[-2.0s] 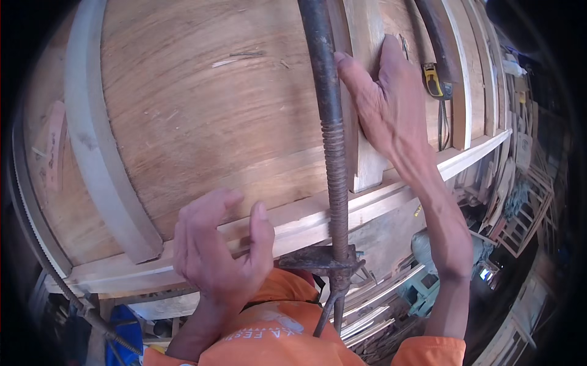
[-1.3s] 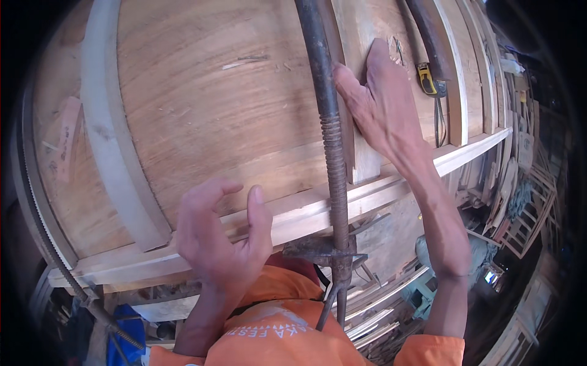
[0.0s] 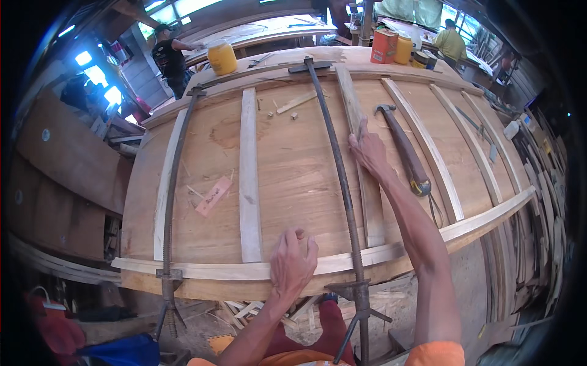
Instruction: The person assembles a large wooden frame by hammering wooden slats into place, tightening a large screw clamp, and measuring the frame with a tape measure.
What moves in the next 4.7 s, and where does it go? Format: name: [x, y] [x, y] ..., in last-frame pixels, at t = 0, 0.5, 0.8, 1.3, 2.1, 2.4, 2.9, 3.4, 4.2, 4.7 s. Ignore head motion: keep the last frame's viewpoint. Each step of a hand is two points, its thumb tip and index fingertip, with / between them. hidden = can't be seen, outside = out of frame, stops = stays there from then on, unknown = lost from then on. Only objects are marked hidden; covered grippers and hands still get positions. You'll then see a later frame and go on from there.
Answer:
pale wooden slat: [360, 142] [372, 151] [374, 148] [384, 150] [377, 152] [372, 157] stops
claw hammer with dark wooden handle: [402, 142] [402, 142] [402, 142] [402, 142] [402, 142] [402, 142] [406, 147] [402, 137] [448, 255] [353, 237]
left hand: [311, 238]/[301, 231] [313, 240]/[304, 235] [313, 240]/[304, 234] [316, 239]/[307, 232] [319, 240]/[311, 234] [282, 183]/[274, 178] [295, 153]/[286, 141] [300, 151]/[291, 140] [329, 168]/[306, 151] [316, 271]/[296, 235]
right hand: [353, 133]/[368, 116] [366, 131]/[381, 120] [366, 132]/[381, 120] [370, 134]/[385, 127] [373, 137]/[388, 127] [382, 158]/[389, 150] [412, 175]/[427, 167] [411, 151]/[422, 144] [428, 303]/[430, 297] [369, 289]/[385, 273]

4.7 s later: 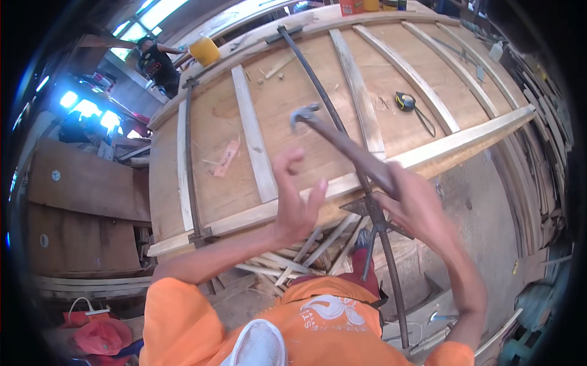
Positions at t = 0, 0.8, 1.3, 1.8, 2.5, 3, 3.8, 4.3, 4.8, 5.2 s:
claw hammer with dark wooden handle: [353, 151] [293, 134] [293, 134] [293, 134] [293, 134] [288, 133] [293, 57] [277, 58] [278, 56] [272, 59]
long metal screw bar clamp: [338, 121] [343, 127] [340, 117] [302, 124] [281, 139] [281, 143] [275, 127] stops
left hand: [324, 180]/[298, 149] [336, 95]/[328, 103] [321, 78]/[326, 86] [290, 83]/[293, 92] [271, 104]/[274, 111] [275, 111]/[259, 109] [272, 135]/[262, 116] [267, 141]/[254, 117] [267, 142]/[256, 117] [265, 143]/[251, 121]
right hand: [379, 192]/[390, 175] [386, 223]/[386, 234] [385, 224]/[409, 223] [349, 224]/[366, 222] [358, 185]/[362, 184] [296, 144]/[309, 139] [290, 45]/[284, 50] [278, 45]/[270, 52] [269, 45]/[263, 48] [263, 53]/[257, 57]

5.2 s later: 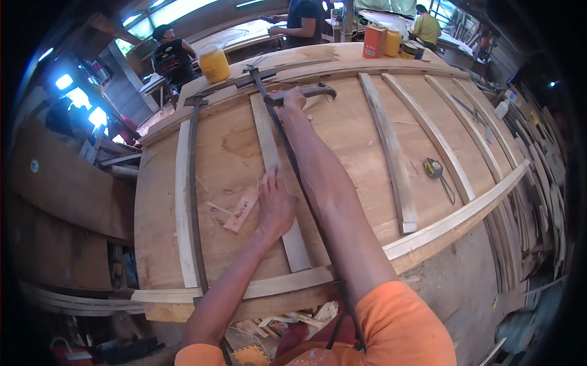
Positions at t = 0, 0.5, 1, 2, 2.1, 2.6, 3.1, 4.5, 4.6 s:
pale wooden slat: [393, 146] [393, 146] [393, 146] [396, 150] [409, 151] [393, 161] [386, 137] [400, 161] [390, 161]
claw hammer with dark wooden handle: [303, 93] [376, 162] [343, 176] [325, 182] stops
right hand: [295, 84]/[286, 88] [382, 180]/[383, 155] [346, 198]/[350, 175] [386, 142]/[399, 145] [399, 138]/[412, 137] [406, 192]/[409, 162] [394, 155]/[397, 129] [387, 157]/[390, 141] [379, 157]/[383, 140]

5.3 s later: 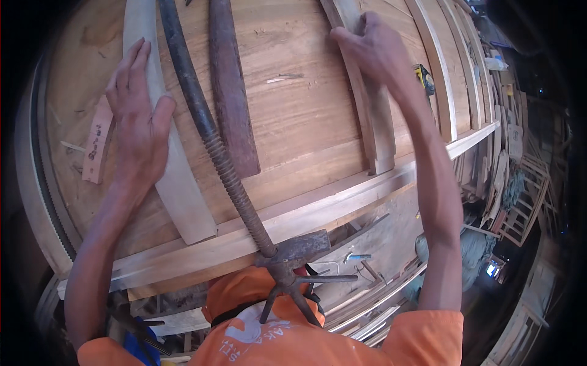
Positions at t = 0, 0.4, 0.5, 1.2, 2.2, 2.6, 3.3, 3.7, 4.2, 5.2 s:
pale wooden slat: [353, 41] [355, 38] [353, 40] [346, 24] [389, 63] [344, 30] [348, 30] [335, 22] [339, 21] [334, 15]
claw hammer with dark wooden handle: [228, 73] [228, 73] [228, 73] [228, 73] [487, 215] [424, 245] [443, 193] [454, 186] [456, 258] [421, 317]
right hand: [330, 18]/[364, 22] [336, 11]/[364, 13] [342, 26]/[371, 26] [331, 32]/[359, 26] [478, 234]/[487, 220] [437, 233]/[446, 231] [448, 200]/[455, 194] [461, 183]/[468, 184] [459, 267]/[463, 269] [416, 317]/[418, 310]

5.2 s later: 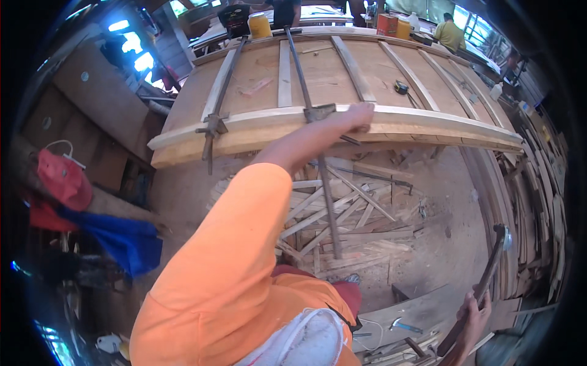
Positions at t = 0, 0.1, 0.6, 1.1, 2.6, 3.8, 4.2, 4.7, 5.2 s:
claw hammer with dark wooden handle: [480, 288] [485, 291] [454, 312] [487, 235] [423, 66] [324, 35] [369, 24] [409, 39] [424, 74]
left hand: [366, 123]/[370, 109] [362, 121]/[365, 108] [358, 129]/[361, 110] [365, 139]/[362, 104] [274, 53]/[268, 54] [285, 61]/[274, 56] [282, 61]/[275, 58] [325, 35]/[314, 40] [428, 85]/[417, 90]
right hand: [472, 291]/[474, 287] [475, 295]/[479, 288] [447, 315]/[447, 312] [482, 240]/[481, 236] [433, 72]/[428, 75] [317, 34]/[319, 37] [367, 25]/[369, 30] [414, 45]/[411, 47] [442, 87]/[432, 77]

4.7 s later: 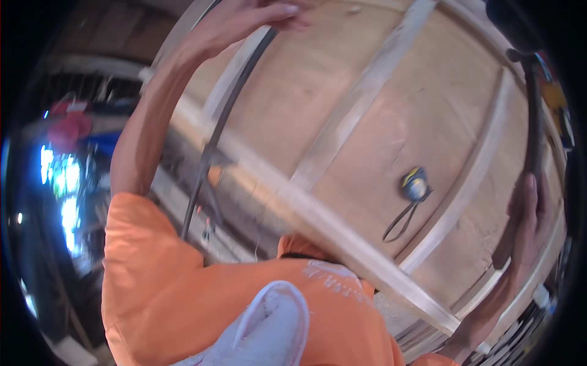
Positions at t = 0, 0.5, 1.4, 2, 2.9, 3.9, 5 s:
claw hammer with dark wooden handle: [532, 156] [416, 253] [486, 233] [478, 244] stops
long metal screw bar clamp: [234, 91] [234, 91] [235, 77] [277, 66] [330, 89] [334, 87] [300, 116]
left hand: [290, 10]/[299, 6] [361, 290]/[366, 255] [184, 204]/[176, 193] [206, 185]/[211, 194] [220, 223]/[221, 232] [226, 230]/[228, 241] [221, 222]/[223, 230]
right hand: [526, 172]/[523, 160] [429, 290]/[441, 267] [481, 239]/[492, 234] [276, 16]/[286, 32] [346, 38]/[335, 57] [350, 39]/[343, 53] [235, 248]/[256, 239]

